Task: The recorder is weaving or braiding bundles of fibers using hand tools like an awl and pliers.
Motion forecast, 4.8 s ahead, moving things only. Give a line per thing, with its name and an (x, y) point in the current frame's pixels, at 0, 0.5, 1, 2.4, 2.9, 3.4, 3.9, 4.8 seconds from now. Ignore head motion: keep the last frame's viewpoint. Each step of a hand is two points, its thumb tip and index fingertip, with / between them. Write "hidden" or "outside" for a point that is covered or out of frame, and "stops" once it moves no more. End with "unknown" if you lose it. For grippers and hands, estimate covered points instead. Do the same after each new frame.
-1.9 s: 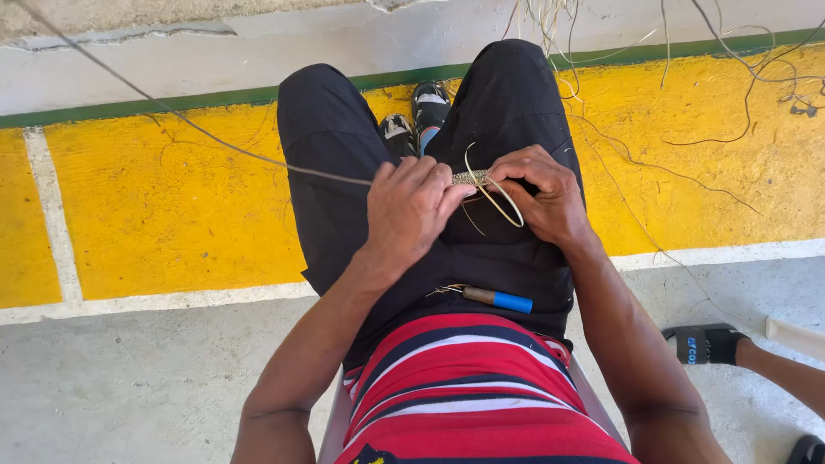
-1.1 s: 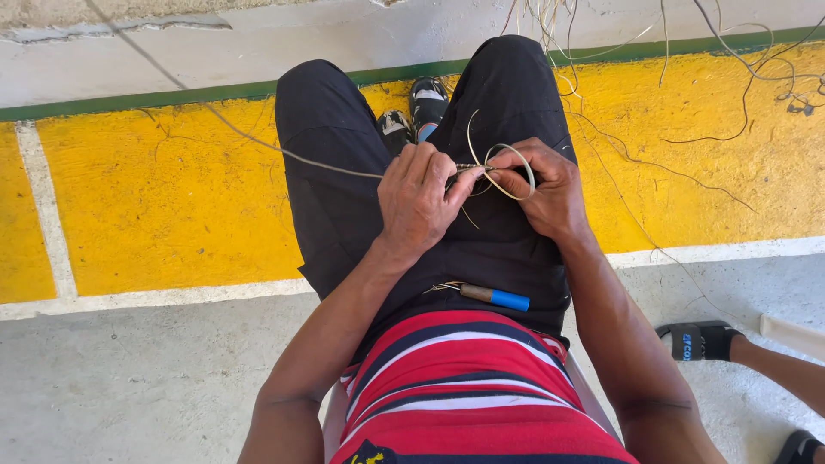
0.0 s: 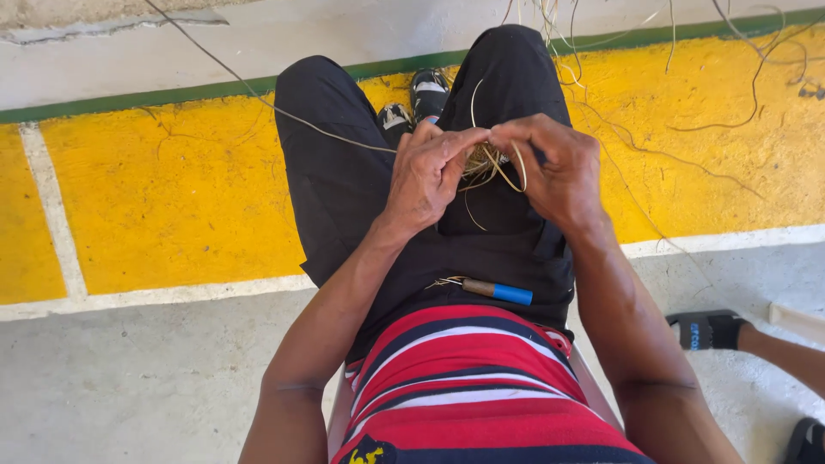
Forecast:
blue-handled blade tool: (495, 291) (495, 291) (495, 291) (488, 296) (513, 259) (506, 201) (514, 201) (503, 287)
pale fiber weaving strand: (520, 168) (518, 185) hidden (561, 90) (520, 47) (560, 120) (550, 184) (541, 180)
left hand: (469, 156)/(486, 139) (473, 161)/(496, 148) (468, 157)/(488, 143) (472, 152)/(477, 137) (470, 154)/(468, 141) (478, 160)/(478, 141) (480, 167)/(484, 148) (453, 165)/(478, 150)
right hand: (504, 137)/(502, 132) (488, 79)/(485, 89) unknown

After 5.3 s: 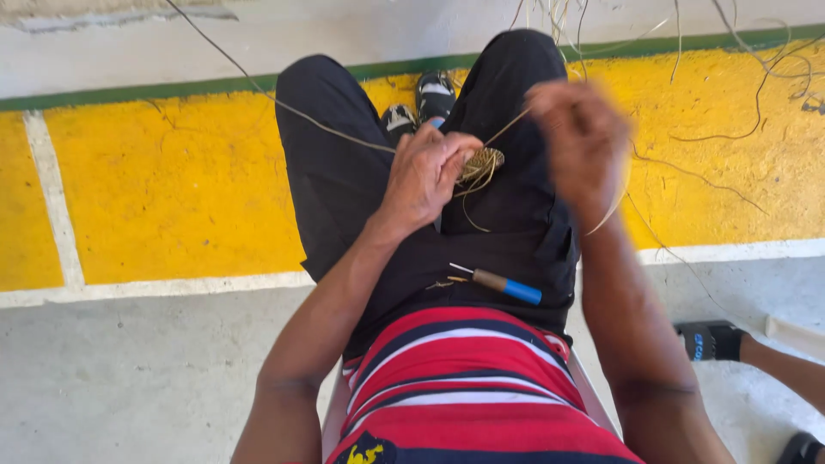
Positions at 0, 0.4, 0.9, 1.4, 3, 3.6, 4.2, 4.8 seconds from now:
small round woven fiber piece: (478, 164) (476, 167) (472, 168) (473, 169) (476, 170) (469, 169) (473, 172) (463, 183)
pale fiber weaving strand: (522, 116) (523, 68) (521, 89) (520, 85) hidden (509, 98) (514, 107) (508, 213)
left hand: (470, 161)/(480, 152) (466, 152)/(479, 142) (465, 154)/(478, 142) (463, 154)/(477, 141) (466, 150)/(466, 137) (468, 154)/(479, 142) (471, 161)/(486, 142) (472, 201)/(446, 190)
right hand: (547, 105)/(542, 107) (526, 172)/(543, 153) (498, 166)/(508, 163) (500, 158)/(508, 154) unknown

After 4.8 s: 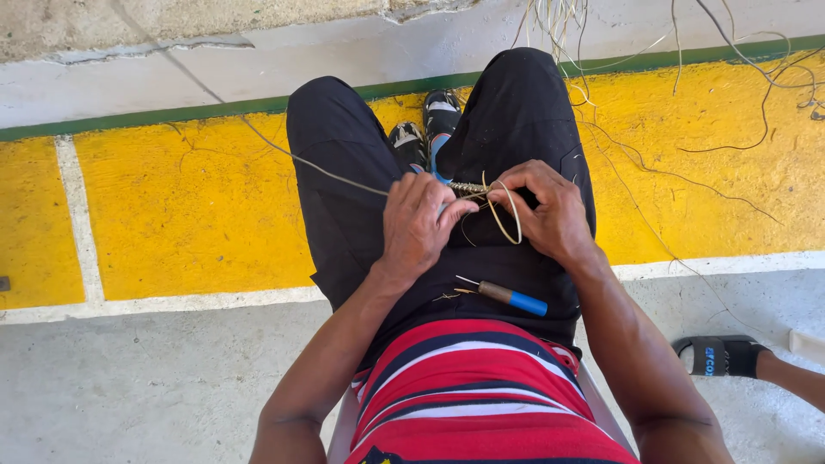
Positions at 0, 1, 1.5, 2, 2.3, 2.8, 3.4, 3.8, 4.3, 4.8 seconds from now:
small round woven fiber piece: (468, 189) (493, 180) (488, 176) (482, 175) (479, 175) (476, 180) (495, 184) (498, 185) (492, 181) (483, 180)
pale fiber weaving strand: (513, 219) (490, 133) (521, 109) (518, 121) (521, 127) (517, 139) (499, 128) (543, 161) (479, 107) (514, 123)
left hand: (477, 207)/(450, 197) (484, 179)/(488, 169) (478, 167)/(489, 150) (475, 162)/(488, 150) (476, 161)/(488, 149) (479, 163)/(489, 152) (484, 179)/(501, 171) (482, 175)/(500, 167) (476, 173)/(486, 162) (473, 169)/(487, 154)
right hand: (491, 196)/(503, 189) outside/(481, 19) outside/(614, 25) (502, 187)/(511, 179) (496, 178)/(506, 174) (490, 175)/(497, 166) (515, 96)/(512, 90) (508, 141)/(498, 135) (478, 37)/(471, 36) (513, 188)/(519, 173)

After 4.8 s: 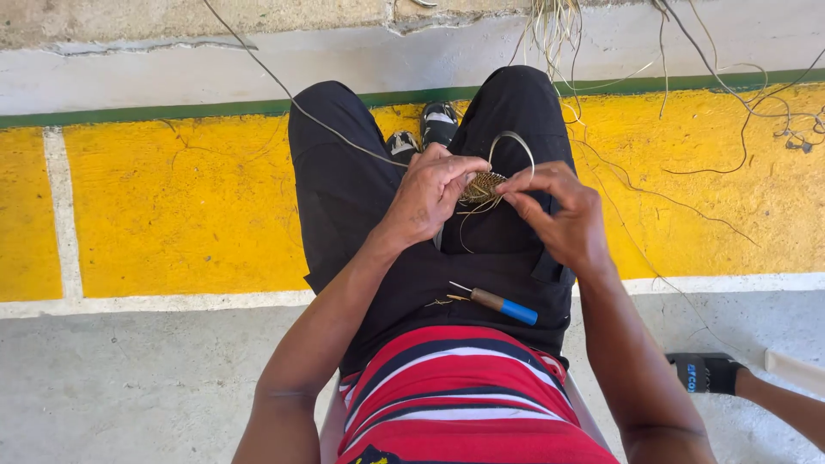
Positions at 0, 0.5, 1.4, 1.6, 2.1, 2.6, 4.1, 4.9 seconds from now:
pale fiber weaving strand: (514, 134) (518, 130) (512, 219) (505, 230) (494, 198) (479, 128) (522, 141) (527, 164)
left hand: (473, 176)/(486, 162) (473, 172)/(488, 159) (475, 188)/(498, 174) (479, 194)/(501, 183) (476, 182)/(490, 175) (473, 184)/(489, 179) (481, 179)/(492, 164) (474, 187)/(491, 168)
right hand: (511, 195)/(517, 181) (508, 180)/(515, 175) (509, 165)/(502, 161) (494, 181)/(487, 180) (497, 159)/(488, 150) (472, 13)/(483, 31) (502, 195)/(504, 189) (493, 196)/(499, 186)

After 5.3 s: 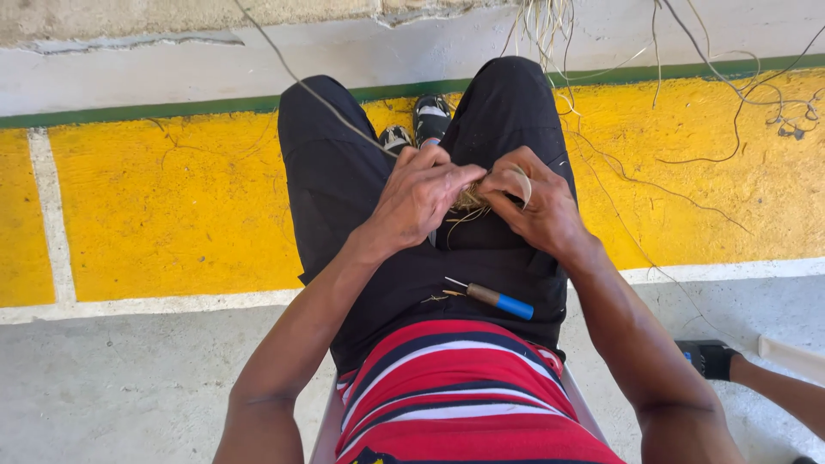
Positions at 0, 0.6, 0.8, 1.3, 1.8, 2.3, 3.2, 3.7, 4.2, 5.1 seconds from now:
pale fiber weaving strand: (525, 183) (502, 232) (505, 235) (490, 247) (487, 213) (461, 133) (498, 147) (501, 151) (507, 165) (503, 216)
left hand: (462, 189)/(481, 167) (458, 220)/(442, 207) (459, 215)/(456, 201) (467, 211)/(469, 200) (469, 196)/(467, 190) (467, 201)/(470, 194) (457, 181)/(473, 166) (461, 182)/(473, 164) (461, 184)/(474, 165) (471, 198)/(467, 189)
right hand: (488, 195)/(491, 185) (484, 211)/(489, 202) (495, 198)/(487, 188) (487, 200)/(484, 192) (481, 184)/(477, 182) (448, 60)/(454, 84) (490, 197)/(491, 188) (486, 191)/(486, 182) (479, 189)/(482, 179) (486, 186)/(477, 179)

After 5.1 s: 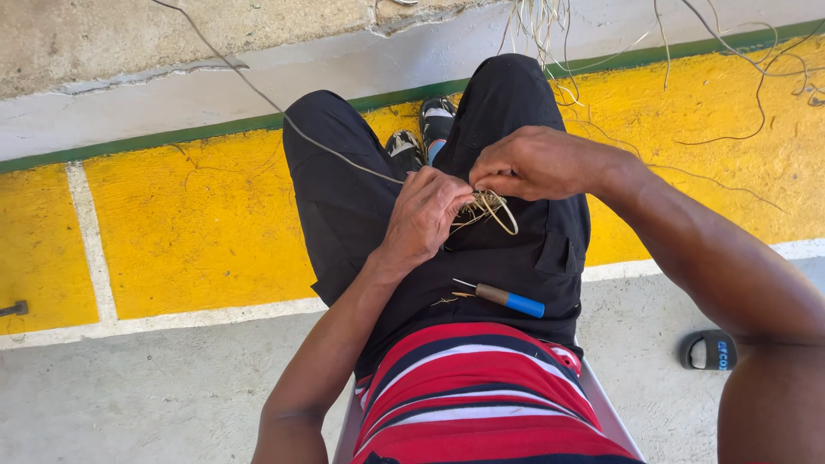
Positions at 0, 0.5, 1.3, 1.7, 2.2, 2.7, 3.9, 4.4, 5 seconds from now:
pale fiber weaving strand: (505, 218) (476, 167) (464, 133) (493, 150) (490, 157) (491, 160) (488, 199) (493, 236) (484, 220)
left hand: (472, 202)/(467, 194) (474, 203)/(473, 192) (460, 188)/(465, 179) (464, 190)/(472, 170) (461, 197)/(469, 170) (464, 198)/(470, 172) (461, 208)/(473, 174) (471, 212)/(468, 203) (473, 208)/(472, 198)
right hand: (485, 189)/(477, 183) (491, 128)/(489, 123) (457, 66)/(456, 75) (498, 208)/(503, 188) (486, 200)/(488, 194) (479, 198)/(481, 192) (487, 200)/(482, 190) (481, 206)/(482, 202) (477, 192)/(476, 191)

